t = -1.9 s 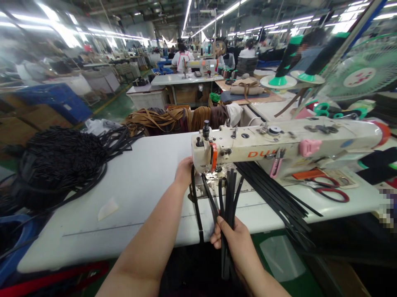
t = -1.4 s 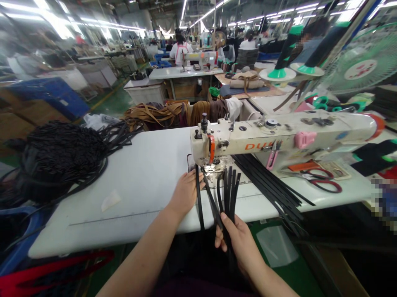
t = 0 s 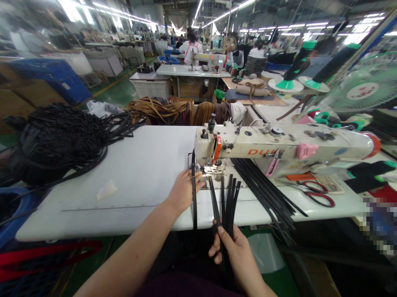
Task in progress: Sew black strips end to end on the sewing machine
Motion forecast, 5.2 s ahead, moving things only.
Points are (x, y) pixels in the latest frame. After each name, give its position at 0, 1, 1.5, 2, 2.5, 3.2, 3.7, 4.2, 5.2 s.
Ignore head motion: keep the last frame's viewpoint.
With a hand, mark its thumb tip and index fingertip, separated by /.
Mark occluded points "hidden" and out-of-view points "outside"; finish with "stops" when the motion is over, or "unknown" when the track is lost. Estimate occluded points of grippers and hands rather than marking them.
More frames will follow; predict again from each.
small bunch of black strips: (226, 223) (221, 215) (220, 210) (219, 209) (221, 211) (225, 222) (226, 225) (225, 224) (219, 215)
right hand: (217, 222)/(215, 224) (211, 216)/(212, 211) (210, 209)/(210, 209) (209, 208)/(211, 209) (211, 209)/(213, 209) (222, 224)/(214, 229) (219, 227)/(217, 231) (218, 226)/(214, 228) (210, 218)/(210, 211)

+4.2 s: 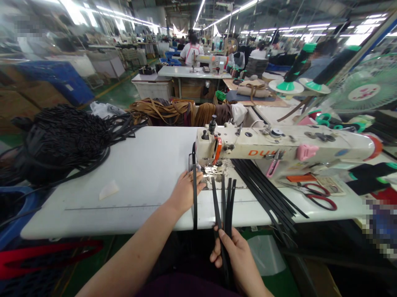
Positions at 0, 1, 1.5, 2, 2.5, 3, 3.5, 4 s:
small bunch of black strips: (225, 224) (219, 216) (218, 211) (218, 211) (221, 212) (224, 222) stops
right hand: (218, 226)/(214, 228) (211, 218)/(210, 211) (210, 210)/(211, 206) (210, 208)/(212, 205) (213, 211)/(213, 208) (221, 224)/(212, 231) (220, 226)/(214, 226) (219, 225)/(213, 227)

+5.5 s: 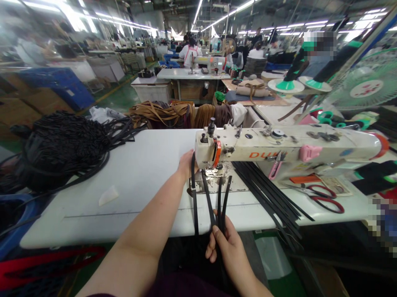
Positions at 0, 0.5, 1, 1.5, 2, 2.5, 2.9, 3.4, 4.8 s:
small bunch of black strips: (219, 220) (218, 218) (219, 219) (224, 221) (226, 229) (226, 230) (226, 230) (225, 230) (215, 219)
long sewn black strip: hidden hidden hidden (195, 195) (197, 198) (197, 186) (196, 186) (193, 185) hidden
right hand: (213, 222)/(213, 212) (211, 219)/(213, 212) (212, 218)/(213, 212) (219, 225)/(214, 225) (223, 232)/(217, 241) (223, 231)/(218, 232) (222, 232)/(217, 230) (222, 232)/(215, 228) (211, 218)/(213, 210)

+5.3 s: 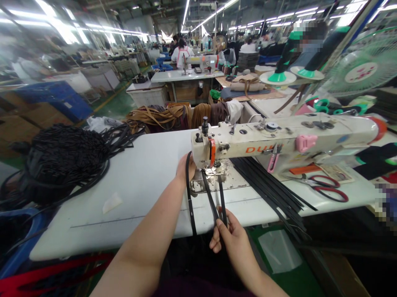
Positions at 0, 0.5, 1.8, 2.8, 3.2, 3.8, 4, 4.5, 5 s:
small bunch of black strips: (221, 216) (225, 222) (222, 222) (216, 218) (214, 214) (214, 212) (215, 212) (216, 213) hidden
long sewn black strip: (189, 195) (197, 194) stops
left hand: (198, 160)/(201, 158) (203, 184)/(206, 180) (204, 184)/(207, 180) (199, 164)/(202, 158) (202, 161)/(202, 159) (202, 159)/(202, 158) (202, 159)/(202, 158) (200, 177)/(204, 175) (204, 186)/(208, 180)
right hand: (215, 215)/(217, 208) (224, 222)/(219, 234) (222, 224)/(218, 219) (217, 221)/(216, 207) (216, 218)/(213, 206) (215, 216)/(213, 206) (215, 215)/(213, 205) (217, 215)/(216, 206) (256, 192)/(267, 181)

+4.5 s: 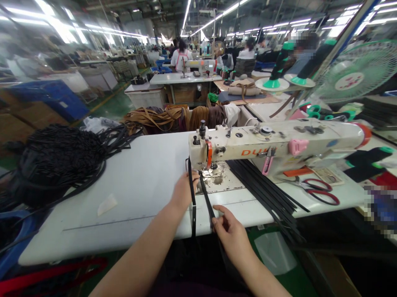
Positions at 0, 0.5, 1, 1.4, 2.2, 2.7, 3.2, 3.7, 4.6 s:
large bundle of black strips: (265, 192) (265, 192) (266, 191) (263, 188) (257, 189) (257, 187) (257, 185) (253, 183) (257, 198)
long sewn black strip: (193, 196) (195, 200) (196, 199) (192, 195) (188, 192) (186, 193) (190, 196) (192, 199) (162, 199)
left hand: (197, 178)/(201, 177) (201, 188)/(205, 182) (201, 187)/(204, 182) (201, 187)/(203, 181) (202, 187)/(203, 179) (197, 185)/(201, 179) (195, 186)/(202, 187) (195, 186)/(201, 186) (192, 200)/(199, 197)
right hand: (214, 217)/(212, 208) (251, 193)/(262, 183) (249, 192)/(256, 184) (244, 192)/(253, 185) (245, 192)/(251, 185) (246, 190)/(251, 188) (246, 192)/(247, 188) (250, 187)/(259, 184) (261, 211)/(263, 207)

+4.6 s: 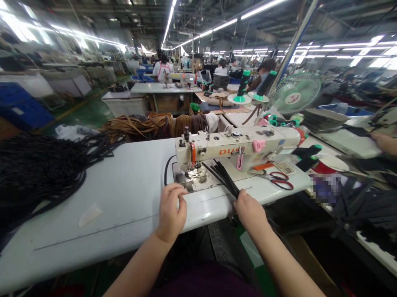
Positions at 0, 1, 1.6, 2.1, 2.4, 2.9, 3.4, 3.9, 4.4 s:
large bundle of black strips: (234, 190) (200, 148) (198, 165) (197, 167) (190, 163) (184, 190) (189, 211) (189, 205) (186, 207)
right hand: (238, 200)/(240, 197) (181, 193)/(181, 173) (184, 195)/(184, 185) (184, 193)/(184, 179) (194, 190)/(192, 176) (192, 213)/(193, 206) (195, 235)/(183, 228) (196, 222)/(191, 225) (193, 225)/(189, 226)

